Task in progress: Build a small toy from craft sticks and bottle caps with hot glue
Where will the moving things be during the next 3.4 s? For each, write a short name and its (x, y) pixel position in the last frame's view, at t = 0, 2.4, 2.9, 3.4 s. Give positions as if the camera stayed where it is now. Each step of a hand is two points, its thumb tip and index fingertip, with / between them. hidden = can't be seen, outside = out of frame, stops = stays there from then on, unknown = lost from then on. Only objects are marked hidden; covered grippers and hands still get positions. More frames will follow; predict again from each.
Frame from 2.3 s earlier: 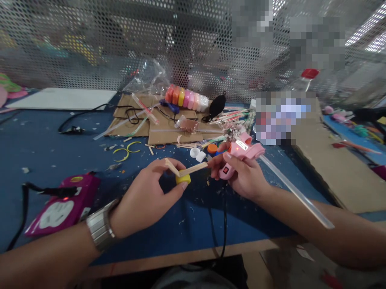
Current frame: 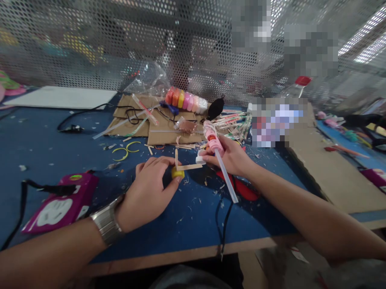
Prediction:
pink hot glue gun: (213, 140) (209, 153) stops
white bottle cap: (201, 153) (199, 166) stops
white bottle cap: (200, 161) (201, 173) stops
right hand: (200, 160)/(208, 148) (203, 180)/(209, 163) unknown

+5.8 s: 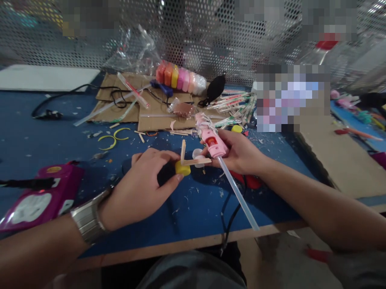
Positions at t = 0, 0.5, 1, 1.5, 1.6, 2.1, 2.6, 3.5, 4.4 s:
pink hot glue gun: (210, 139) (208, 143) (209, 143) (209, 142) (211, 139) (229, 120) (236, 115) (297, 152) (284, 156)
left hand: (181, 173)/(177, 166) (178, 172)/(177, 163) (176, 174)/(177, 165) (177, 175)/(177, 164) (177, 176)/(177, 163) (179, 177)/(178, 157) stops
right hand: (203, 170)/(206, 150) (203, 174)/(207, 152) (203, 174)/(207, 152) (204, 175)/(207, 151) (205, 173)/(206, 149) (221, 128)/(212, 132) (221, 135)/(217, 125) (281, 157)/(276, 152) (268, 152)/(269, 147)

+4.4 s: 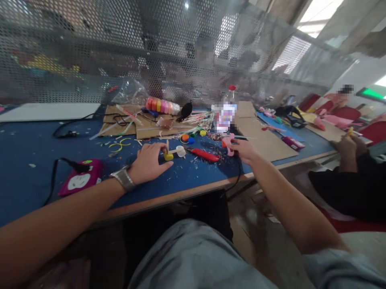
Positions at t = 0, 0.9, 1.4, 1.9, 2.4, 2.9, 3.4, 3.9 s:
yellow bottle cap with glued craft sticks: (168, 156) (160, 145) (159, 142) (159, 140) (159, 144) (160, 150) (159, 152) (160, 155)
left hand: (171, 162)/(167, 152) (160, 146)/(157, 138) (157, 142)/(156, 137) (157, 139)/(156, 135) (155, 144)/(157, 138) (158, 150)/(160, 142) (155, 147)/(159, 143) (158, 151)/(162, 148)
right hand: (223, 144)/(225, 142) (179, 159)/(179, 146) (183, 158)/(176, 152) (178, 152)/(163, 149) (185, 128)/(179, 123) (184, 124)/(181, 120) (183, 158)/(177, 156) (185, 159)/(180, 157)

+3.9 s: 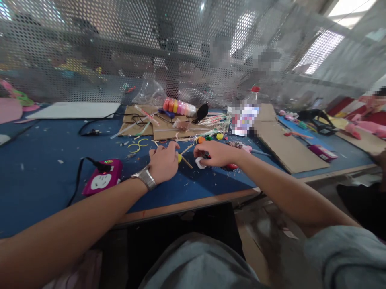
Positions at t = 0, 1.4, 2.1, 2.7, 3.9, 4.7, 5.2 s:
yellow bottle cap with glued craft sticks: (179, 157) (193, 161) stops
white bottle cap: hidden (193, 158) (189, 150) (185, 148) (180, 157) (181, 162) (182, 156)
white bottle cap: (200, 162) (206, 152) (207, 165) stops
red utility knife: (230, 166) hidden (219, 158) (215, 163) (206, 175) (206, 177) (205, 173)
left hand: (175, 152)/(178, 150) (199, 162)/(196, 156) (194, 156)/(193, 147) (192, 151)/(188, 148) (204, 178)/(188, 156) (201, 174)/(189, 162) (184, 145)/(189, 155)
right hand: (202, 162)/(197, 160) (207, 151)/(208, 149) (217, 160)/(215, 155) (213, 164)/(206, 160) (204, 182)/(195, 166) (204, 184)/(194, 167) (203, 178)/(195, 163)

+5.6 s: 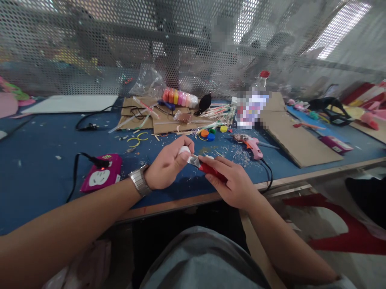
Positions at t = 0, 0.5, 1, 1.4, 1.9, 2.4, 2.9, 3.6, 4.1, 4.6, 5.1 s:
white bottle cap: (185, 152) (177, 158) (178, 159) (181, 161) (181, 159) (184, 157) (191, 152) (187, 154) (187, 154) stops
red utility knife: (209, 169) (211, 178) (210, 179) (210, 178) (210, 177) (211, 175) (212, 171) (212, 173) (212, 175) stops
left hand: (194, 157)/(192, 155) (205, 182)/(186, 161) (204, 181)/(187, 163) (203, 180)/(190, 163) (202, 180)/(189, 162) (190, 160)/(193, 158) (193, 144)/(199, 153) (203, 174)/(193, 158) stops
right hand: (206, 175)/(197, 158) (213, 185)/(199, 165) (212, 186)/(197, 166) (211, 185)/(197, 165) (211, 183)/(198, 163) (213, 182)/(200, 162) (214, 177)/(204, 158) (214, 178)/(203, 160) (215, 181)/(204, 162) stops

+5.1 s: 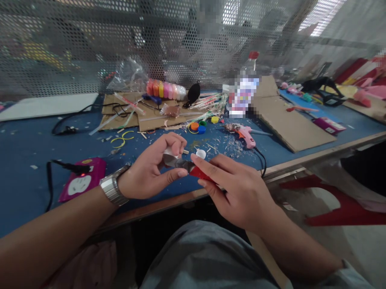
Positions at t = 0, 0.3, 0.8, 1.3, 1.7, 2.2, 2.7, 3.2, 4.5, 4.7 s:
left hand: (189, 173)/(176, 159) (188, 173)/(176, 159) (187, 173)/(171, 158) (190, 174)/(171, 157) (188, 173)/(174, 159) (187, 166)/(176, 155) (189, 168)/(180, 157) (189, 169)/(185, 155) (193, 175)/(178, 157) (193, 174)/(178, 157)
right hand: (203, 178)/(190, 158) (202, 177)/(189, 158) (203, 178)/(190, 159) (204, 178)/(190, 159) (203, 177)/(190, 157) (200, 173)/(187, 156) (204, 169)/(190, 157) (204, 169)/(190, 157) (202, 177)/(185, 157) (202, 176)/(185, 157)

